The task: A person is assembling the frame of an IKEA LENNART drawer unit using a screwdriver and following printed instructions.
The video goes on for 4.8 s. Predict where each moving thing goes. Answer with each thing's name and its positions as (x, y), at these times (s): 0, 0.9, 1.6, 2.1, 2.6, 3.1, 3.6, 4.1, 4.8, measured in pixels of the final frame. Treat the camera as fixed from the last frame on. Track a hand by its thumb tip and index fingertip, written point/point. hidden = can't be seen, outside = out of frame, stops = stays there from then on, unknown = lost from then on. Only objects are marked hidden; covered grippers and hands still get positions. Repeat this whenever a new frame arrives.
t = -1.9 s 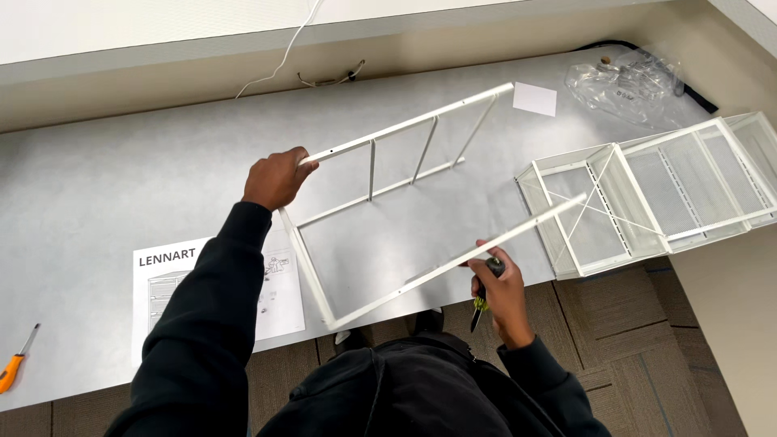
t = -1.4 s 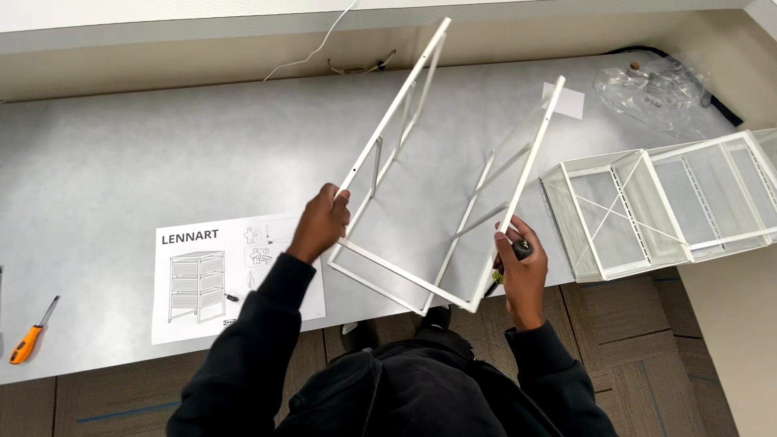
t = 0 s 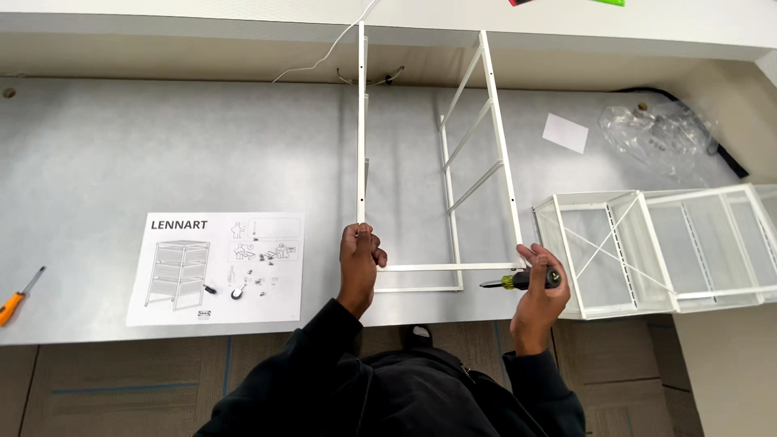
black and yellow screwdriver: (520, 280) (397, 323) (371, 328) (371, 323) stops
left hand: (361, 228)/(370, 230) (357, 326)/(368, 313) (390, 356)/(367, 332) (391, 355)/(361, 334) (353, 345)/(368, 341) (366, 353)/(356, 342) (344, 358)/(351, 346) (375, 355)/(350, 344) (381, 348)/(350, 335)
right hand: (545, 254)/(535, 248) (422, 327)/(403, 307) (371, 328)/(360, 315) (368, 324)/(363, 311) (357, 313)/(356, 302) (356, 294)/(351, 291) (358, 288)/(354, 295) (360, 279)/(355, 285) (360, 280)/(352, 283)

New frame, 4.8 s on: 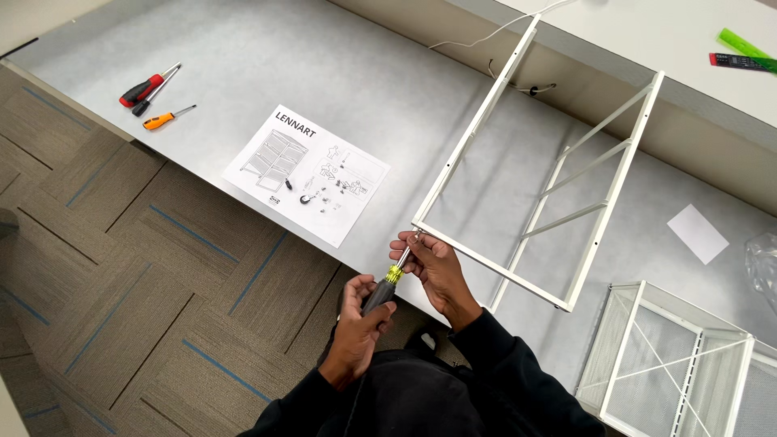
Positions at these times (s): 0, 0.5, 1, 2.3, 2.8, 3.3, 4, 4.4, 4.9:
black and yellow screwdriver: (392, 277) (389, 274) (391, 274) (389, 274) (388, 276) (334, 282) (295, 306) (319, 301) (357, 295)
left hand: (392, 305)/(373, 279) (374, 294)/(369, 286) (383, 302)/(371, 281) (385, 296)/(376, 278) (378, 293)/(382, 282) (320, 294)/(330, 288) (285, 324)/(292, 315) (307, 319)/(314, 309) (340, 314)/(349, 300)
right hand: (409, 238)/(400, 238) (410, 235)/(407, 231) (414, 251)/(414, 224) (430, 226)/(417, 211) (427, 226)/(416, 216) (396, 247)/(390, 249) (365, 195)/(365, 199) (392, 228)/(389, 229) (588, 285)/(550, 263)

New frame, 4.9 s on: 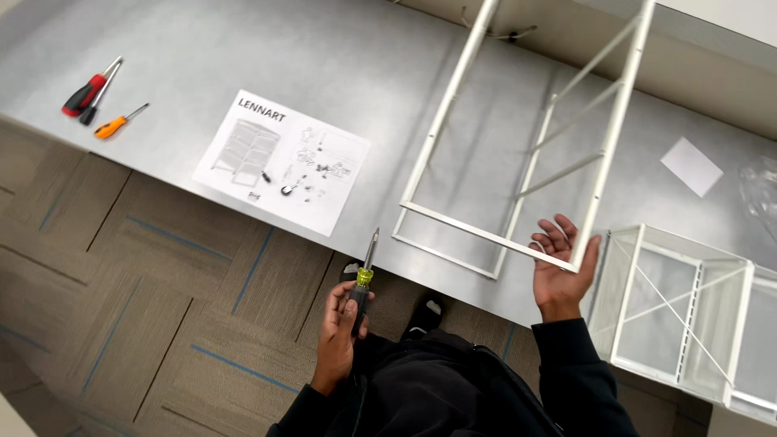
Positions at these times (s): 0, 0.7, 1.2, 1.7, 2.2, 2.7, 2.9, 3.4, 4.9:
white metal drawer unit frame: (528, 134) (475, 128) (479, 127) (482, 126) (483, 125) (484, 125) (484, 126) (486, 125) (492, 128)
black and yellow screwdriver: (364, 280) (407, 289) (421, 295) (425, 295) (427, 296) (428, 297) (429, 294) (426, 293) (438, 296)
small metal screw: (570, 266) (570, 266) (570, 266) (464, 252) (461, 251) (460, 250) (461, 250) (461, 250) (471, 253)
left hand: (351, 303)/(357, 287) (391, 313)/(394, 289) (409, 318)/(408, 295) (413, 321)/(410, 296) (402, 302)/(412, 302) (411, 297)/(431, 309) (433, 319)/(408, 295) (399, 302)/(402, 306) (404, 305)/(419, 303)
right hand: (598, 236)/(557, 219) (495, 236)/(459, 230) (487, 240)/(451, 232) (487, 241)/(452, 233) (486, 242)/(452, 233) (487, 240)/(451, 230) (487, 240)/(451, 229) (484, 237)/(440, 235) (475, 256)/(455, 241)

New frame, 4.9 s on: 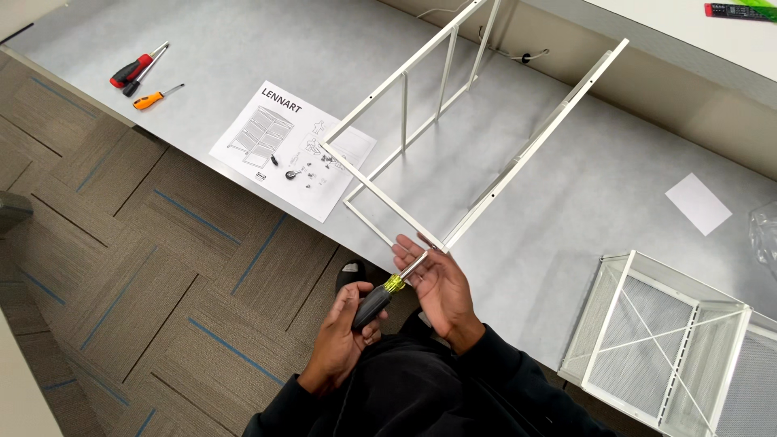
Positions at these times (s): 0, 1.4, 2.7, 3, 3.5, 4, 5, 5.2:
black and yellow screwdriver: (391, 286) (383, 282) (382, 282) (380, 279) (380, 279) (335, 274) (245, 286) (255, 281)
small metal screw: (430, 250) (425, 245) (428, 248) (427, 249) (422, 253) (404, 266) hidden hidden
left hand: (355, 288)/(372, 291) (345, 288)/(352, 290) (363, 296)/(362, 283) (344, 282)/(358, 286) (357, 285)/(367, 286) (318, 289)/(325, 284) (249, 309)/(254, 303) (258, 305)/(262, 299)
right hand: (429, 251)/(414, 235) (434, 233)/(403, 230) (433, 231)/(402, 228) (433, 231)/(402, 228) (432, 231)/(401, 227) (403, 243)/(382, 242) (349, 181)/(352, 182) (339, 199)/(339, 198)

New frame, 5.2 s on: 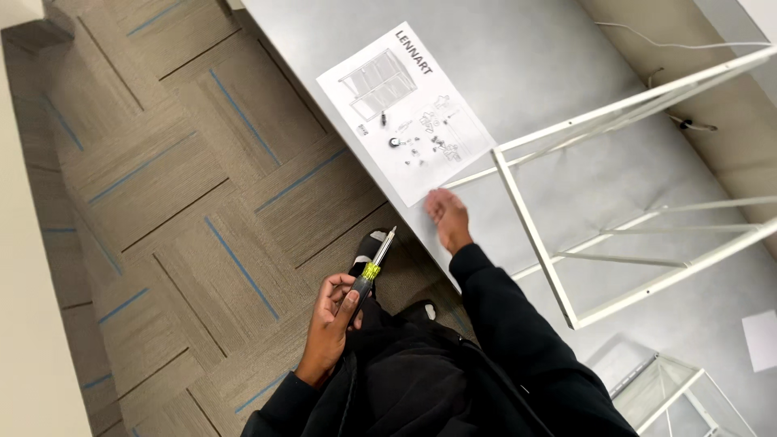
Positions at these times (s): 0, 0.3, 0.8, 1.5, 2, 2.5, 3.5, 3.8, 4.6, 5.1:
white metal drawer unit frame: (631, 194) (631, 194) (617, 203) (640, 224) (654, 238) (670, 241) (653, 260) (660, 279) (648, 269) (638, 259)
black and yellow screwdriver: (369, 273) (406, 270) (454, 268) (447, 237) (447, 219) (443, 196) stops
left hand: (356, 293)/(355, 283) (386, 287)/(386, 277) (425, 277)/(425, 268) (426, 244)/(421, 235) (431, 228)/(428, 214) (423, 213)/(428, 193) (471, 233)/(467, 253) (486, 235)/(476, 256) (503, 251)/(495, 269) (480, 223)/(470, 216)
right hand: (440, 194)/(437, 190) (448, 249)/(439, 244) (535, 286)/(538, 258) (618, 355)/(601, 331) (657, 385)/(635, 365) (645, 365)/(654, 365) (581, 301)/(589, 289) (643, 383)/(643, 369) (663, 420)/(646, 395) (657, 403)/(639, 382)

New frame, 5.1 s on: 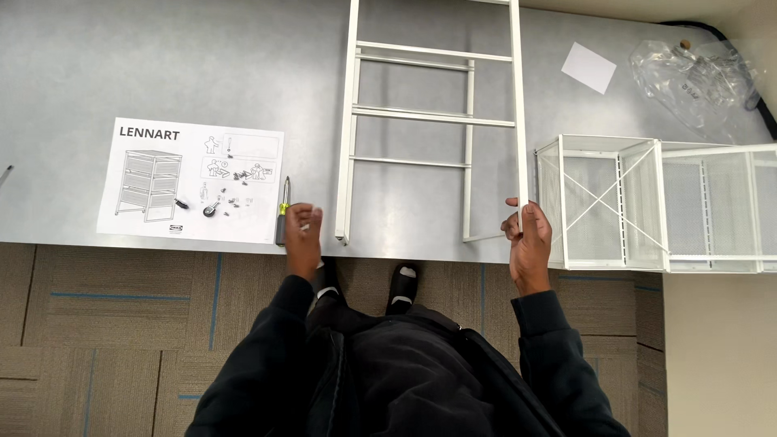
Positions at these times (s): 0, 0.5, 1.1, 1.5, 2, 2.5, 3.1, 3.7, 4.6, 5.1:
white metal drawer unit frame: (429, 121) (431, 123) (431, 126) (435, 136) (439, 138) (437, 133) (438, 119) (436, 112) stops
black and yellow screwdriver: (284, 211) (275, 212) (313, 286) (337, 302) (342, 299) (324, 288) (325, 269) (316, 258) (308, 251) (305, 248)
small metal screw: (344, 243) (344, 243) (344, 243) (344, 243) (342, 245) (333, 237) (327, 215) (323, 206) (321, 199) (320, 197)
left hand: (315, 208)/(308, 208) (287, 230)/(267, 223) (317, 310)/(309, 293) (344, 332)/(336, 311) (343, 326)/(337, 309) (327, 313)/(313, 306) (318, 296)/(317, 281) (298, 283)/(309, 274) (306, 278)/(288, 271) (304, 274)/(283, 269)
right hand: (527, 204)/(509, 200) (527, 222)/(540, 210) (382, 243)/(370, 228) (354, 239)/(331, 236) (354, 244)/(334, 234) (347, 247)/(334, 224) (337, 237)/(333, 206) (337, 211)/(325, 196) (337, 196)/(317, 188) (339, 189)/(316, 187)

